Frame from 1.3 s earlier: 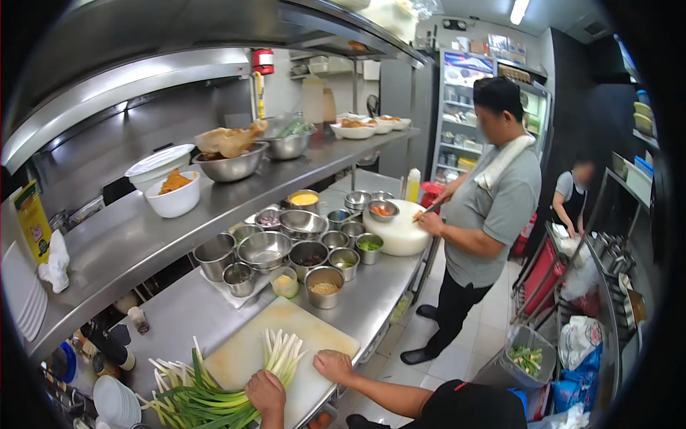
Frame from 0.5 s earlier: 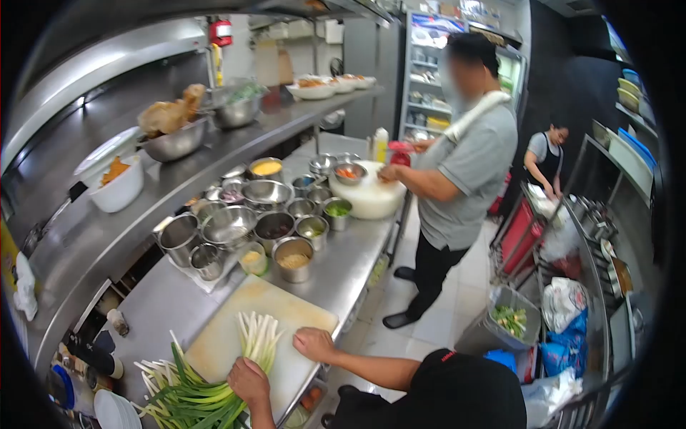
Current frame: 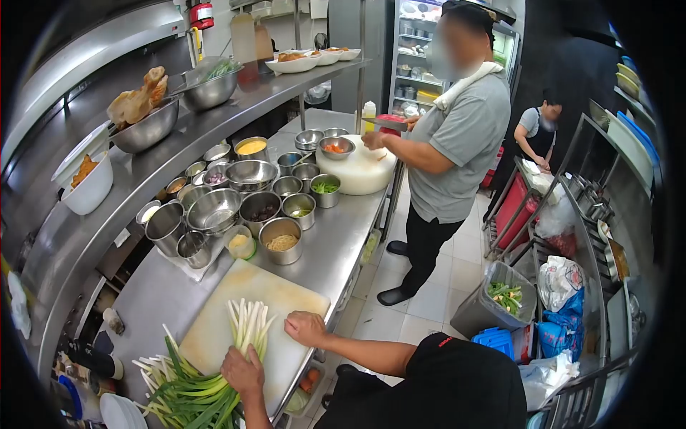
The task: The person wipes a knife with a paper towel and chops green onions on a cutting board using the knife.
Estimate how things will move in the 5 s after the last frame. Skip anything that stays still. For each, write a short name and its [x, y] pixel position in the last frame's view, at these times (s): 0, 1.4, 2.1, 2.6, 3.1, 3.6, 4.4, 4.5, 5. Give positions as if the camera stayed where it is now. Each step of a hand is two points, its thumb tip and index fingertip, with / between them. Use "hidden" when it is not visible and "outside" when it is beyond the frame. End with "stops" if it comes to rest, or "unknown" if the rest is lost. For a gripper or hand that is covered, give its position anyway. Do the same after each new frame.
chef's knife with orange handle: [384, 123] [384, 123] [388, 135] [378, 173] [293, 267] [244, 300] [258, 318] [260, 324] [254, 325]
left hand: [246, 349]/[236, 352] [241, 350]/[227, 344] [224, 348]/[209, 344] [326, 311]/[324, 305] [285, 373]/[278, 364] [227, 415]/[214, 410] [185, 389]/[152, 381] [218, 393]/[176, 391] unknown
right hand: [288, 323]/[294, 325] [384, 118]/[393, 118] [382, 140]/[388, 149] [392, 172]/[390, 176] [334, 291]/[320, 290] [301, 324]/[283, 309] [303, 332]/[296, 321] [303, 327]/[293, 314] [288, 326]/[275, 315]

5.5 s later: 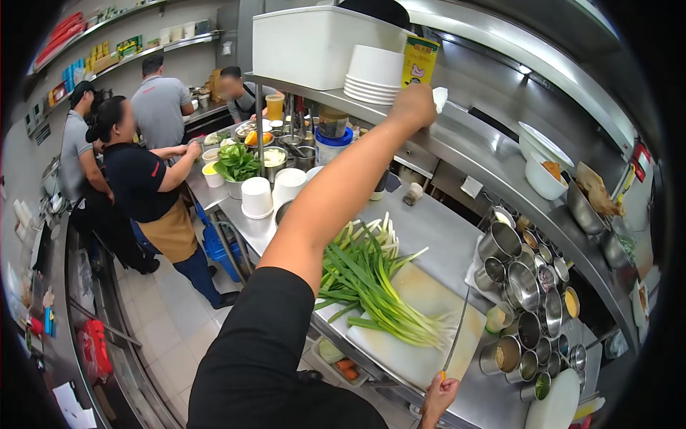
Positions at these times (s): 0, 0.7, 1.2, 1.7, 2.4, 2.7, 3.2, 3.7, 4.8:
chef's knife with orange handle: [453, 343] [461, 327] [429, 307] [417, 303] [400, 296] [404, 296] [406, 305] [425, 357] [464, 349]
crumpled white paper towel: [437, 100] [388, 262] [377, 318] [390, 330] [392, 325] [399, 326] [403, 331] [410, 316] [384, 235]
left hand: [435, 110]/[423, 101] [365, 268]/[377, 262] [367, 315]/[385, 313] [387, 324]/[404, 326] [405, 340]/[405, 328] [404, 342]/[406, 330] [419, 342]/[416, 333] [429, 330]/[427, 318] [410, 260]/[400, 242]
right hand: [438, 376]/[445, 382] [442, 362]/[447, 373] [413, 350]/[422, 357] [405, 352]/[413, 357] [398, 357]/[404, 359] [401, 358]/[408, 360] [405, 366]/[410, 364] [415, 397]/[424, 401] [450, 375]/[460, 374]

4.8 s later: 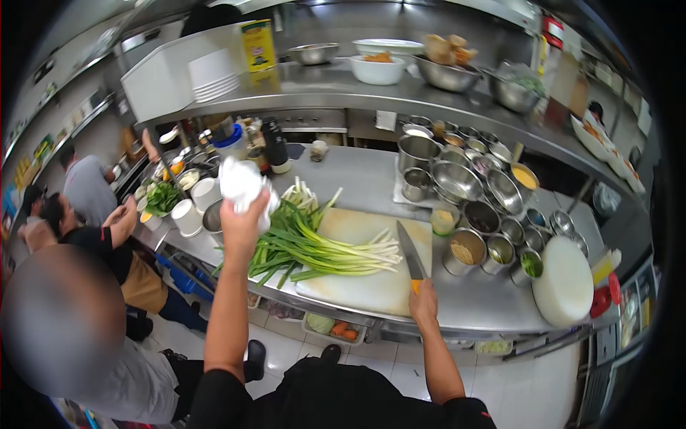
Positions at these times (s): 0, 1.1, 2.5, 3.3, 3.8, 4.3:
chef's knife with orange handle: [412, 260] [430, 264] [359, 256] stops
left hand: [265, 194]/[256, 185] [302, 81]/[290, 61] [336, 274]/[338, 254] [336, 273]/[340, 255] [336, 274]/[341, 256] [332, 274]/[334, 256]
right hand: [413, 290]/[422, 284] [419, 286]/[424, 282] [366, 290]/[369, 289] [365, 290]/[368, 285] [360, 283]/[365, 283] [362, 284]/[364, 282]

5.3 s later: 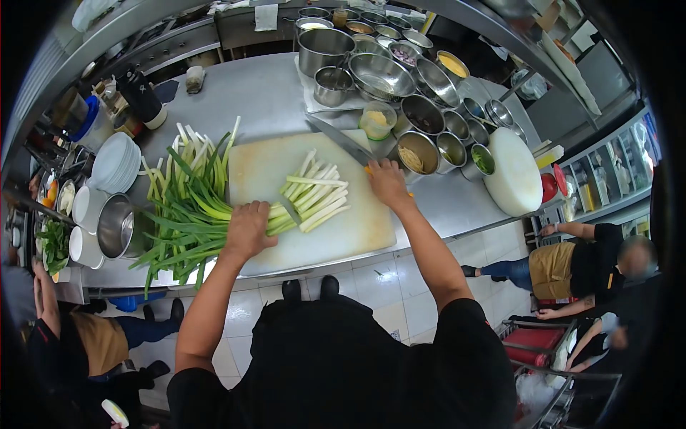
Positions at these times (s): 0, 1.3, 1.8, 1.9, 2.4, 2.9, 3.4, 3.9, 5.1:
chef's knife with orange handle: [352, 147] [361, 158] stops
bunch of green onions: [223, 223] [230, 224] [232, 220] [232, 218] [248, 210] [239, 215] [242, 208] [235, 211] [222, 208]
cut white green onion ends: [315, 193] [372, 223] [402, 223] [407, 224] [431, 192] [432, 195] [440, 194] stops
left hand: [272, 235]/[265, 211] [273, 235]/[267, 208] [273, 232]/[266, 205] [274, 232]/[267, 205] [293, 222]/[284, 197] [291, 222]/[284, 200] [300, 218]/[293, 195] [304, 219]/[296, 190] [287, 222]/[271, 173]
right hand: [368, 180]/[372, 162] [377, 241]/[375, 203] [409, 237]/[399, 207] [416, 237]/[404, 209] [439, 207]/[432, 176] [436, 217]/[435, 174] [418, 202]/[428, 189] [309, 225]/[290, 177] [296, 204]/[288, 180]

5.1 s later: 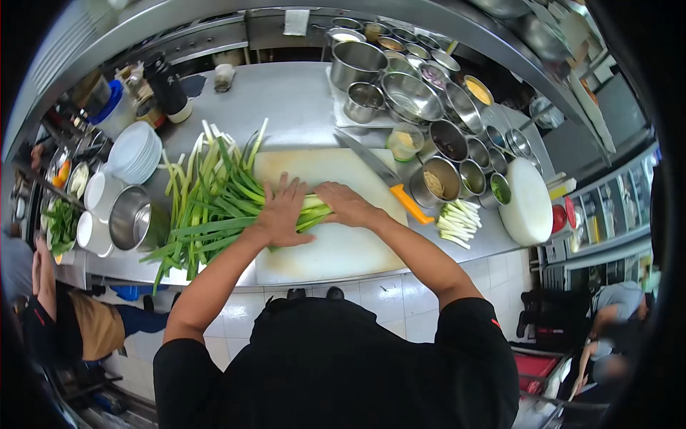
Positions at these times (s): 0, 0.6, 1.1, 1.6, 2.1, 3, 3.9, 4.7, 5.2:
chef's knife with orange handle: [386, 175] [386, 175] [385, 175] [386, 177] [386, 177] [386, 177] [370, 202] [350, 208] [344, 204]
bunch of green onions: [247, 214] [262, 203] [266, 206] [265, 210] [261, 210] [255, 213] [263, 209] stops
left hand: [311, 236]/[300, 185] [337, 210]/[317, 175] [324, 198]/[319, 188] [323, 201]/[321, 191] [322, 201]/[319, 195] [320, 203]/[317, 196] [325, 201]/[328, 192] stops
right hand: [322, 218]/[316, 193] [323, 214]/[317, 192] [403, 208]/[402, 189] [341, 230]/[347, 227] [338, 225]/[341, 224] [330, 208]/[328, 205] [379, 211]/[380, 208] [382, 247]/[385, 244] [376, 241]/[378, 238]

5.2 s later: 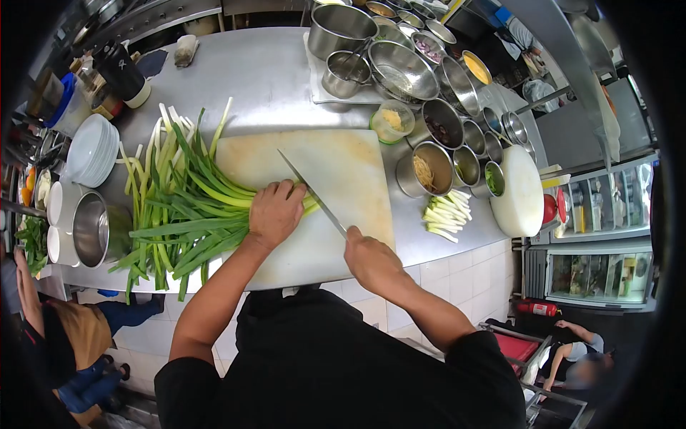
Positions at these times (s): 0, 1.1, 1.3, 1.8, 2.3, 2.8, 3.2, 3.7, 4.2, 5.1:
chef's knife with orange handle: [319, 202] [322, 208] [315, 201] [314, 186] [297, 184] [314, 207] [306, 189] [306, 204] [310, 204] [306, 210]
bunch of green onions: [227, 211] [224, 216] [224, 213] [223, 215] [223, 216] [222, 218] [221, 217] [221, 218] stops
left hand: [296, 202]/[301, 188] [296, 202]/[299, 189] [296, 201]/[298, 188] [296, 200]/[296, 188] [296, 202]/[296, 189] [292, 202]/[294, 190] [294, 203]/[293, 191] [291, 202]/[292, 190] [288, 202]/[289, 191] [285, 202]/[286, 193]
right hand: [356, 248]/[358, 244] [358, 255]/[361, 253] [348, 246]/[350, 242] [336, 223]/[343, 223] [320, 223]/[326, 219] [346, 251]/[350, 249] [319, 220]/[326, 219] [323, 239]/[331, 237] [337, 247]/[343, 245] [334, 256]/[338, 252]

